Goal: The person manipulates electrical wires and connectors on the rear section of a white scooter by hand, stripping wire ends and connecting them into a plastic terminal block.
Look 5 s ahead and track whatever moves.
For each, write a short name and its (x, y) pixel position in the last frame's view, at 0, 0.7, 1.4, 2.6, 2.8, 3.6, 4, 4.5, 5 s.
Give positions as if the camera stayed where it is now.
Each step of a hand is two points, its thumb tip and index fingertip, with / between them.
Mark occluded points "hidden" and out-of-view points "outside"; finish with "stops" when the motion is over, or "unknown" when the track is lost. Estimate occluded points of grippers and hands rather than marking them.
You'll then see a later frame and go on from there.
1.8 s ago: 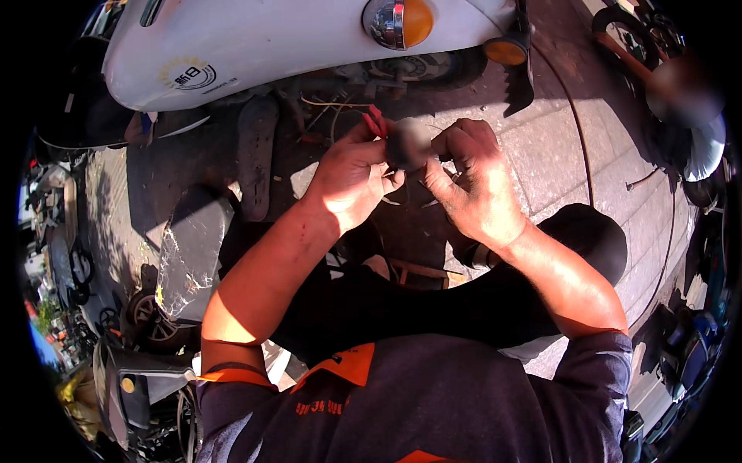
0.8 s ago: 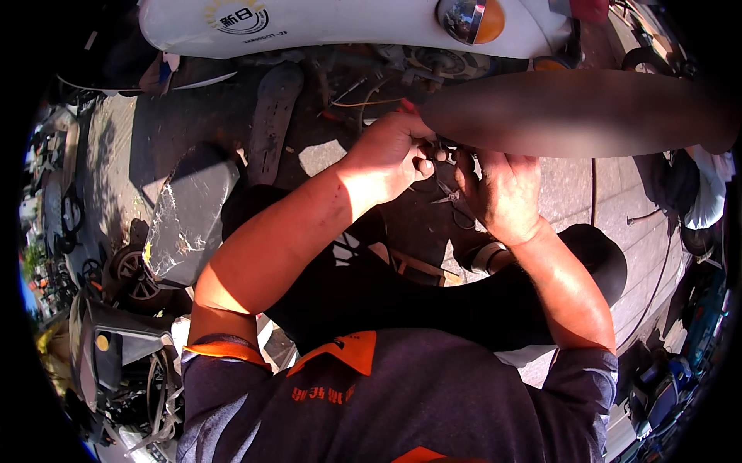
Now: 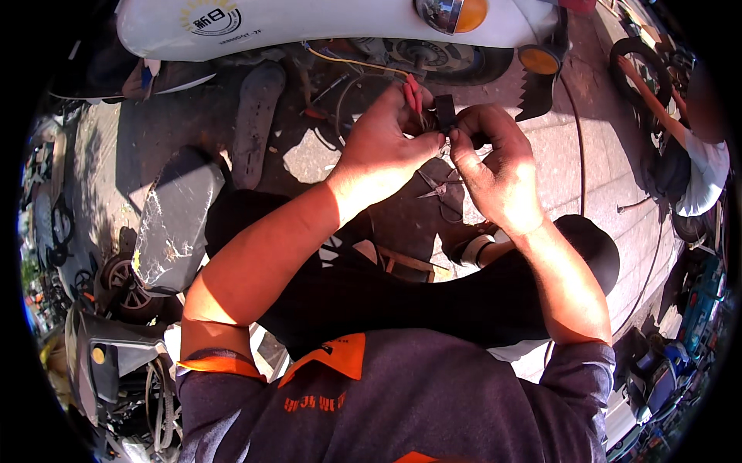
black electrical tape roll: (445, 111) (447, 122) (446, 137) (437, 141) (444, 145) (431, 144) (438, 150) (442, 149) (446, 110)
wire bundle with red and white connectors: (420, 113) (423, 121) (424, 128) (420, 132) (428, 138) (420, 130) (429, 134) (434, 127) (427, 121)
left hand: (436, 137)/(430, 102) (434, 138)/(429, 113) (430, 137)/(414, 108) (426, 153)/(430, 151) (440, 160)/(437, 160) (434, 161)/(434, 160) (433, 151)/(429, 159) (444, 164)/(439, 149) (433, 134)/(444, 95)

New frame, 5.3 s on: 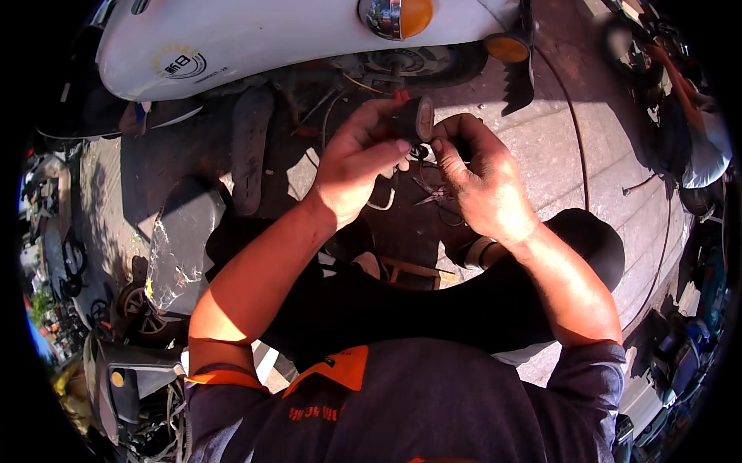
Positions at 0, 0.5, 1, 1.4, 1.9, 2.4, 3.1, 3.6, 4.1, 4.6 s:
black electrical tape roll: (416, 119) (409, 128) (412, 122) (412, 130) (419, 141) (423, 164) (440, 141) (426, 131) (428, 138) (428, 174)
wire bundle with red and white connectors: (408, 148) (404, 153) (398, 158) (393, 157) (391, 138) (398, 148) (413, 159) (403, 152) (408, 158) (410, 159)
left hand: (407, 147)/(411, 104) (403, 152)/(410, 115) (401, 142)/(404, 118) (399, 138)/(397, 128) (405, 147)/(402, 129) (403, 149)/(403, 143) (412, 159)/(411, 151) (408, 153)/(402, 154) (414, 159)/(407, 164) (410, 156)/(412, 150)
right hand: (436, 146)/(438, 145) (428, 153)/(431, 145) (426, 146)/(428, 143) (429, 154)/(424, 120) (428, 154)/(427, 120) (440, 161)/(424, 136) (439, 145)/(432, 142) (427, 166)/(437, 141) (431, 163)/(439, 142) (429, 176)/(427, 171)

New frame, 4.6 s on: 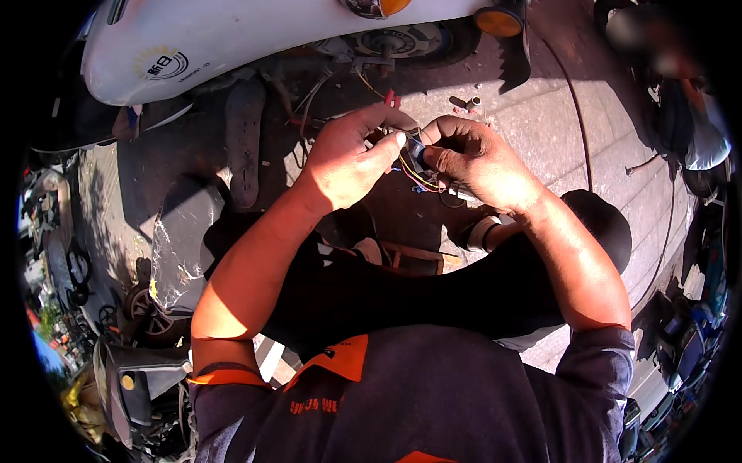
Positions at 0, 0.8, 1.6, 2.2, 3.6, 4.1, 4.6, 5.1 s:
black electrical tape roll: (421, 155) (433, 135) (410, 114) (417, 130) (413, 129) (436, 144) (425, 131) (434, 141)
wire bundle with red and white connectors: (401, 141) (396, 152) (391, 142) (386, 133) (379, 130) (390, 138) (399, 135) (404, 136)
left hand: (401, 138)/(404, 131) (402, 141)/(407, 140) (394, 134)/(387, 120) (402, 137)/(395, 136) (387, 129)/(391, 126) (394, 140)/(393, 137) (402, 128)/(400, 126) (407, 130)/(404, 127)
right hand: (422, 157)/(420, 153) (425, 128)/(415, 123) (424, 148)/(427, 129) (437, 139)/(438, 122) (430, 155)/(431, 127) (433, 165)/(435, 133) (416, 160)/(427, 139) (412, 157)/(429, 131)

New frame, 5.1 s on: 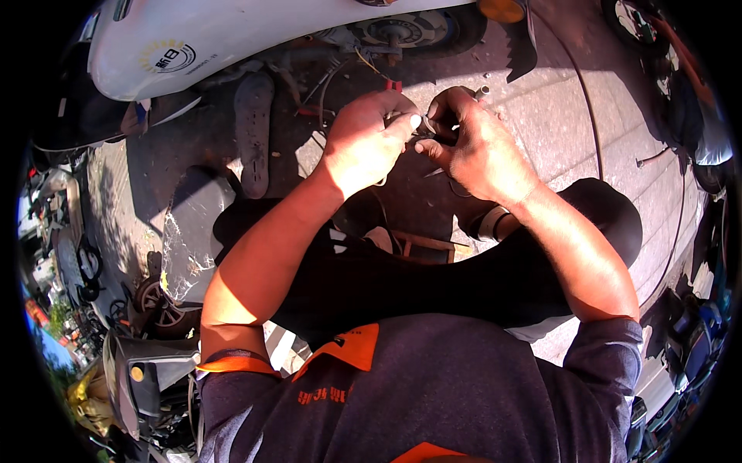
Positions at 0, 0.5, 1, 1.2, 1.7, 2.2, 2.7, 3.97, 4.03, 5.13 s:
black electrical tape roll: (442, 127) (443, 126) hidden hidden hidden (460, 138) (481, 123) hidden hidden hidden
wire bundle with red and white connectors: (412, 123) (413, 119) (405, 117) (364, 99) (374, 116) (377, 115) (372, 111) (382, 100) (386, 102) (408, 119)
left hand: (415, 117)/(412, 115) (412, 117)/(412, 113) (410, 111)/(416, 112) (360, 67)/(369, 74) (362, 86)/(374, 85) (367, 102)/(371, 96) (368, 101)/(366, 95) (369, 110)/(381, 69) (374, 111)/(388, 70) (408, 104)/(409, 105)
right hand: (420, 144)/(437, 117) (419, 129)/(433, 128) (421, 134)/(430, 133) (391, 253)/(389, 247) (459, 146)/(451, 136) (444, 142)/(444, 132) (446, 118)/(455, 102) (424, 138)/(413, 99) (418, 140)/(405, 103) (447, 90)/(452, 91)

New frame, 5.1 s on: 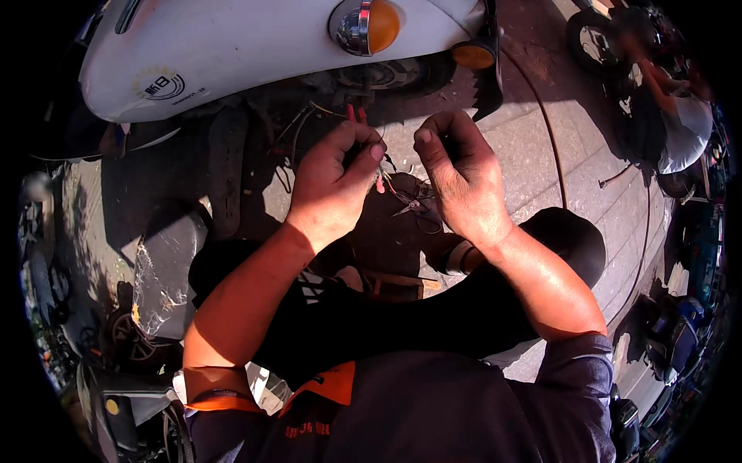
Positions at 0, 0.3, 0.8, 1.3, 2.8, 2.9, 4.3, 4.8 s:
wire bundle with red and white connectors: (380, 164) (352, 156) (345, 150) (366, 186) (365, 192) (366, 191) (366, 192) (357, 202)
left hand: (381, 151)/(382, 151) (339, 135)/(346, 137) (325, 134)/(331, 133) (359, 181)/(361, 179) (372, 165)/(382, 170) (373, 164)/(383, 168) (367, 202)/(367, 197) (357, 206)/(356, 204)
right hand: (417, 137)/(422, 138) (415, 165)/(421, 141) (395, 166)/(396, 159) (384, 174)/(378, 167) (383, 179)/(389, 158) (386, 180)/(389, 156) (381, 199)/(391, 201) (391, 220)/(386, 196)

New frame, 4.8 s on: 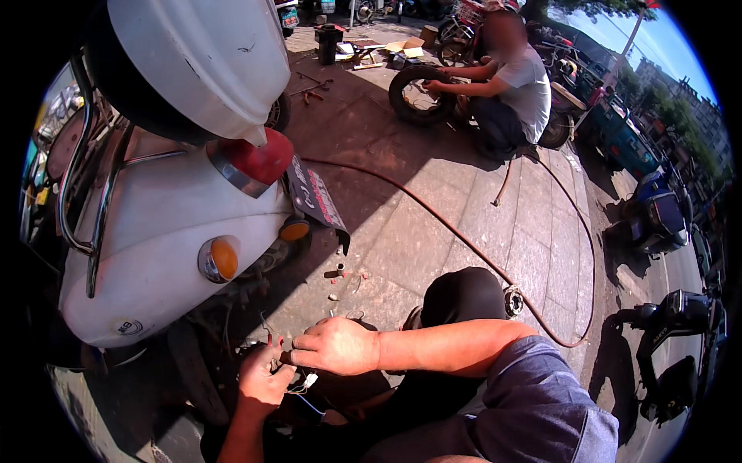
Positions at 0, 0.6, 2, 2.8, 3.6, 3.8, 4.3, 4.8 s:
wire bundle with red and white connectors: (285, 363) (286, 361) (298, 366) (299, 359) (294, 356) (296, 349) stops
left hand: (288, 366)/(287, 365) (291, 368)/(287, 363) (299, 367)/(294, 364) (301, 360)/(297, 360) (295, 352)/(300, 350) (298, 349)/(297, 341) (305, 354)/(301, 351) (295, 344)/(303, 349)
right hand: (312, 365)/(299, 352) (313, 366)/(292, 353) (313, 360)/(306, 352) (304, 357)/(307, 351) (304, 345)/(301, 338) (305, 344)/(306, 337) (313, 346)/(310, 333) (319, 342)/(301, 328)

